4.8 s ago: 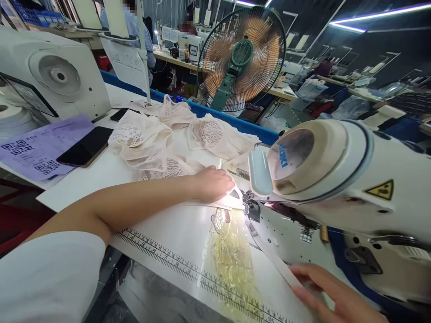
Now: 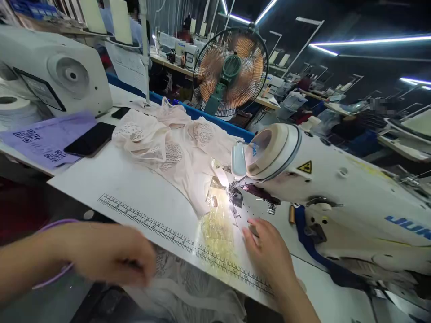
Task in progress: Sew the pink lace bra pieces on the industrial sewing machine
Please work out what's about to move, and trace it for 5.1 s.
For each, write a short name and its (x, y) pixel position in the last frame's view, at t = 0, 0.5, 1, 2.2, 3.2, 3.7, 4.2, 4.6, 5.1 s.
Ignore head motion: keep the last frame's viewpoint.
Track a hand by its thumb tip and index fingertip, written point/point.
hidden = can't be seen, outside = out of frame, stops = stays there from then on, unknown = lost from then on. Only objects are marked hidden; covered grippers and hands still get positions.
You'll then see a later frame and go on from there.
metal bobbin case: hidden hidden hidden hidden (269, 306) (279, 294) (288, 282) (284, 282) hidden
right hand: (246, 230)/(247, 224) (239, 223)/(238, 226) (246, 233)/(248, 240) (251, 242)/(253, 231) outside/(261, 293) unknown

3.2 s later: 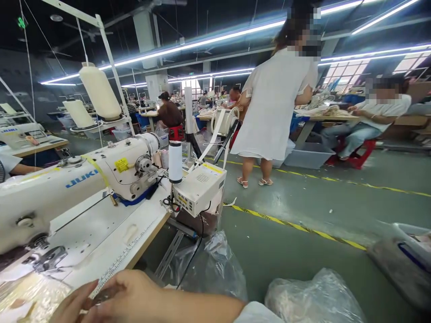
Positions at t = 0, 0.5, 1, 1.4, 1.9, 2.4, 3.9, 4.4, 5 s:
metal bobbin case: (102, 295) (101, 283) (100, 271) (96, 278) hidden hidden (101, 256) stops

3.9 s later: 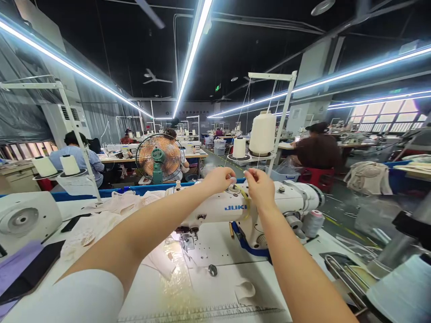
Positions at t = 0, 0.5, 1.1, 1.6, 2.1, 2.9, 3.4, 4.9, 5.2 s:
left hand: (233, 182)/(234, 179) (236, 183)/(237, 184) (237, 185)/(237, 175) (223, 190)/(229, 190) (223, 190)/(227, 193) (219, 190)/(225, 192) stops
right hand: (243, 173)/(242, 172) (246, 173)/(248, 173) (241, 175)/(246, 171) (242, 186)/(249, 192) (230, 181)/(234, 182) (233, 186)/(241, 187) (231, 185)/(237, 185) (233, 185)/(237, 183) (237, 188)/(243, 188)

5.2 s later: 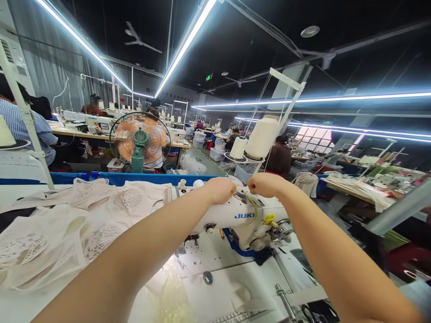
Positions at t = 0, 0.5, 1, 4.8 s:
right hand: (243, 193)/(249, 193) (230, 186)/(233, 185) (243, 194)/(242, 198) unknown

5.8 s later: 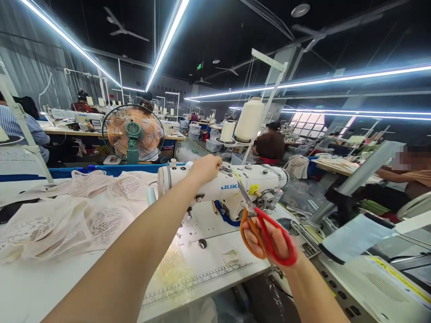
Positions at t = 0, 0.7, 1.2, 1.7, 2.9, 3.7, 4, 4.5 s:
metal bobbin case: (203, 243) (203, 243) (203, 243) (203, 243) outside outside outside outside
red and orange scissors: (261, 228) (250, 248) (204, 218) (212, 220) stops
left hand: (215, 167)/(219, 170) (212, 155)/(215, 156) (181, 311)/(188, 313) outside outside outside outside outside
right hand: (268, 228)/(246, 234) (238, 244)/(248, 246) (205, 228)/(203, 228) outside outside outside outside outside

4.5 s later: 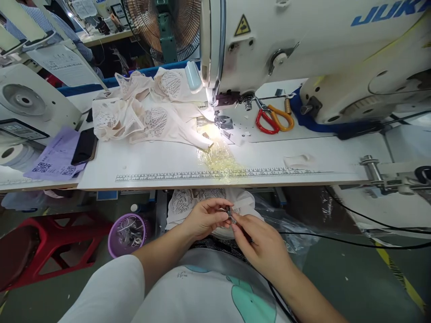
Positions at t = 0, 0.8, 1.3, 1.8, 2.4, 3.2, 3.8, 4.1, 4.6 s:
metal bobbin case: (229, 212) (233, 223) (235, 224) (237, 230) (236, 234) (240, 244) (238, 241) (238, 243) (238, 234)
left hand: (230, 217)/(232, 206) (231, 223)/(235, 218) (233, 224)/(234, 218) (234, 228)/(233, 221) (235, 234)/(238, 227) (234, 241)/(240, 236) (234, 236)/(236, 232) (238, 240)/(237, 235) (238, 234)/(240, 230)
right hand: (235, 225)/(225, 217) (249, 208)/(244, 217) (254, 208)/(252, 220) (245, 221)/(250, 233) (258, 215)/(260, 229) (242, 211)/(245, 225) (253, 207)/(251, 216) (252, 206)/(251, 217) (269, 220)/(265, 236)

